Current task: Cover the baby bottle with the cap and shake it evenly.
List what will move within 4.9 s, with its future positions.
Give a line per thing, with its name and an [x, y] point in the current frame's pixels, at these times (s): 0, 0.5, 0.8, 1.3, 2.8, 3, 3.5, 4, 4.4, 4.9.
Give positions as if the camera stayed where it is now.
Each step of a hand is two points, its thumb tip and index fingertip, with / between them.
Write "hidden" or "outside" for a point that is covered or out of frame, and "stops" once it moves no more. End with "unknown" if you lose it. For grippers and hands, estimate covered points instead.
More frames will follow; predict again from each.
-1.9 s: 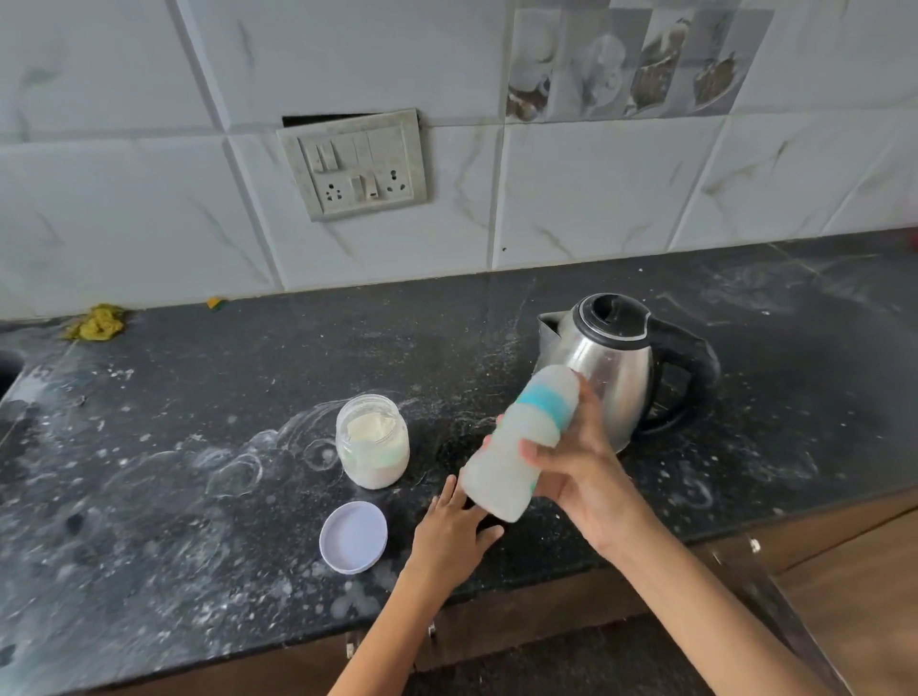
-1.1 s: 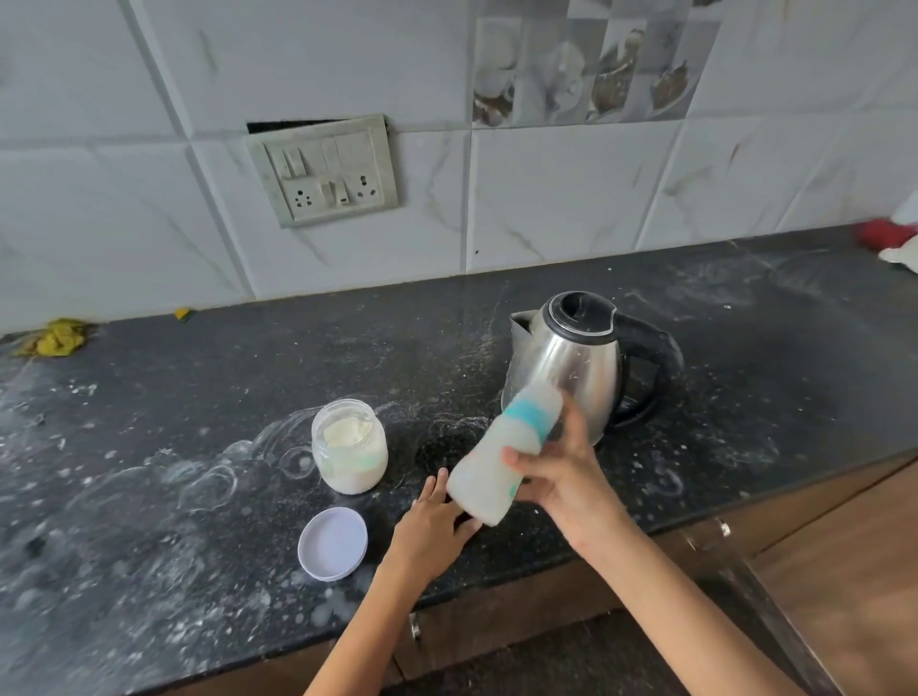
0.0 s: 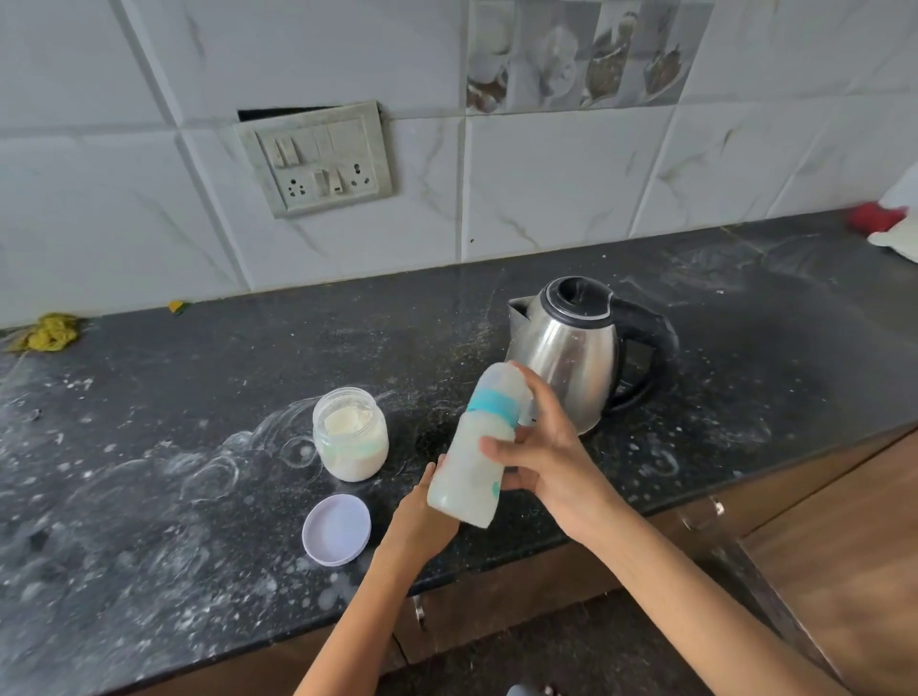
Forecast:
baby bottle with teal collar: [480, 445] [492, 418] [489, 423] [501, 401] [509, 404] [480, 450] [510, 437] [485, 447] [515, 408] [510, 410]
left hand: [482, 525]/[472, 477] [467, 496]/[462, 464] [466, 498]/[463, 468] [470, 490]/[473, 460] [469, 496]/[470, 468] [467, 512]/[452, 479] [469, 492]/[472, 465] [463, 508]/[456, 472] [465, 493]/[463, 465] [470, 492]/[471, 464]
right hand: [481, 448]/[503, 365] [492, 410]/[514, 363] [490, 414]/[518, 360] [522, 379]/[496, 407] [518, 389]/[535, 348] [482, 439]/[502, 384] [499, 437]/[497, 407] [468, 474]/[504, 368] [499, 418]/[538, 358] [496, 409]/[543, 359]

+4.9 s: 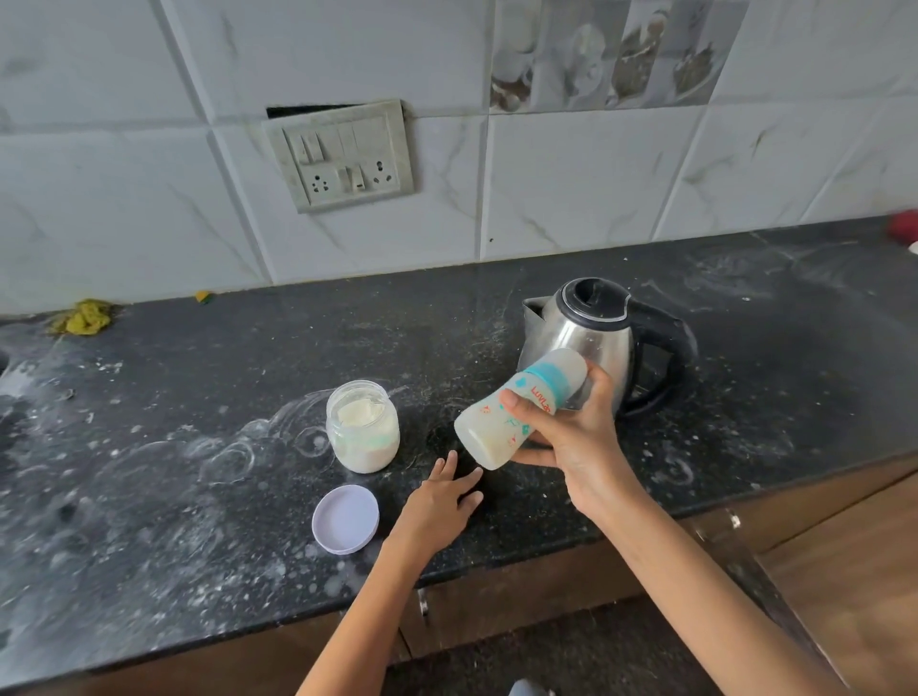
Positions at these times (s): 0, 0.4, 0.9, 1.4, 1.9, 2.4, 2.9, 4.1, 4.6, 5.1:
baby bottle with teal collar: [519, 409] [507, 406] [487, 438] [505, 409] [483, 427] [511, 403] [513, 397] [493, 431] [545, 392] [532, 395]
left hand: [478, 490]/[481, 462] [477, 491]/[476, 462] [476, 506]/[462, 466] [479, 493]/[473, 467] [475, 489]/[471, 458] [479, 490]/[481, 463] [478, 492]/[477, 464] [473, 500]/[464, 464] [480, 490]/[481, 461] [478, 490]/[481, 462]
right hand: [505, 407]/[555, 359] [504, 404]/[539, 354] [488, 444]/[502, 369] [500, 409]/[525, 358] [483, 427]/[506, 358] [490, 369]/[492, 378] [512, 378]/[523, 338] [489, 431]/[512, 349] [530, 384]/[570, 342] [550, 390]/[544, 334]

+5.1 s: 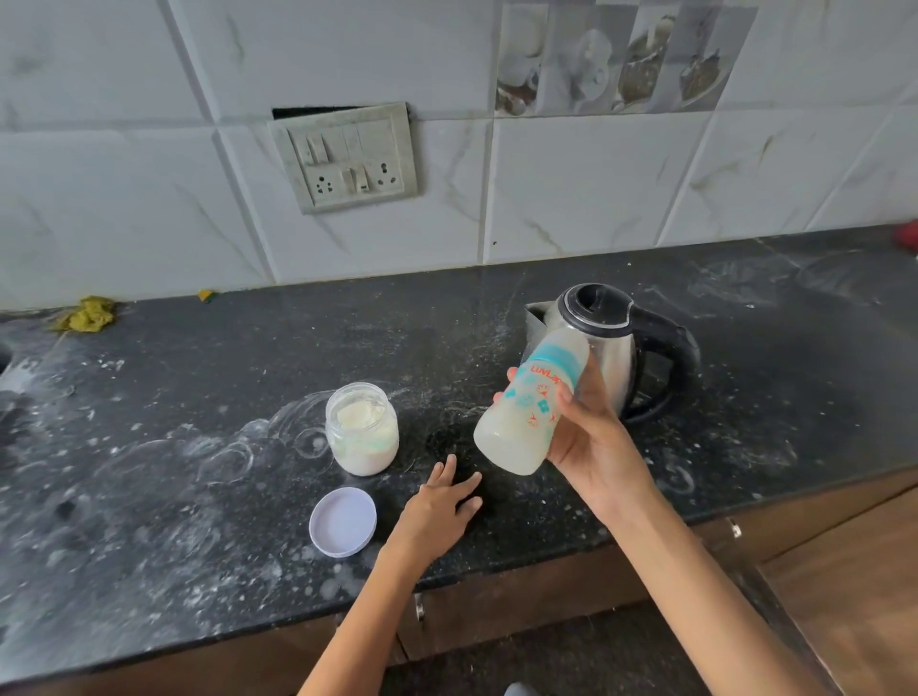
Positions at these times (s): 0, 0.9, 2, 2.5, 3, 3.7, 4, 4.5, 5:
baby bottle with teal collar: [532, 402] [547, 395] [474, 458] [501, 445] [507, 463] [473, 482] [481, 465] [489, 447] [526, 441]
left hand: [477, 495]/[480, 466] [478, 494]/[479, 465] [473, 514]/[480, 473] unknown
right hand: [550, 398]/[546, 340] [538, 388]/[597, 350] [472, 447]/[498, 377] [489, 446]/[497, 413] [503, 486]/[523, 383] [474, 503]/[502, 399] [480, 480]/[513, 388] [492, 440]/[516, 411] [503, 463]/[547, 391]

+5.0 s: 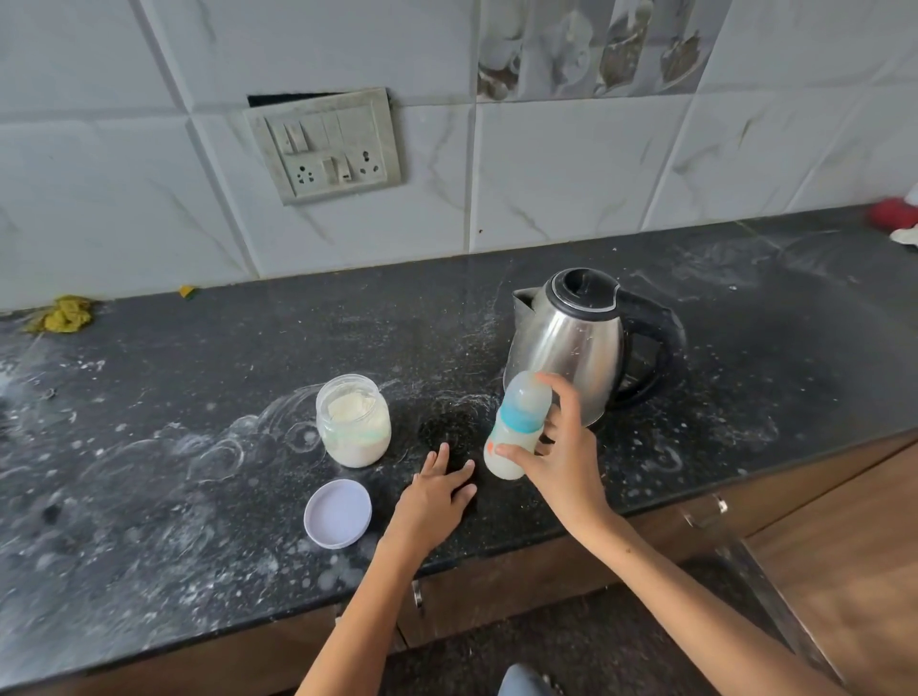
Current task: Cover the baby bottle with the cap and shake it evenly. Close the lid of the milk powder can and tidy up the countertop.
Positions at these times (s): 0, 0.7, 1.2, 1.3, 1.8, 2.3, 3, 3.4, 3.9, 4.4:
baby bottle with teal collar: [518, 426] [510, 444] stops
round lavender lid: [337, 514] [337, 514] [337, 499] [340, 488] [364, 381] [337, 402] [330, 414] [332, 416] [336, 413] [351, 400]
clear jar of milk powder: [353, 422] [353, 422] [353, 422] [353, 422] [353, 422] [345, 437] [343, 440] [342, 442] [337, 436] [358, 425]
left hand: [471, 481]/[473, 454] [404, 507]/[396, 477] [381, 514]/[331, 481] [378, 492]/[328, 472] [367, 442]/[298, 404] [371, 441]/[322, 410] [372, 445]/[322, 410] [373, 445]/[325, 415] [368, 441]/[324, 410] [364, 441]/[329, 399]
right hand: [496, 448]/[537, 376] [450, 513]/[456, 480] [375, 523]/[363, 469] [363, 526]/[356, 456] [355, 404]/[350, 349] [334, 431]/[319, 379] [295, 403]/[370, 395] [301, 433]/[359, 394] [312, 433]/[313, 375] [394, 442]/[393, 421]

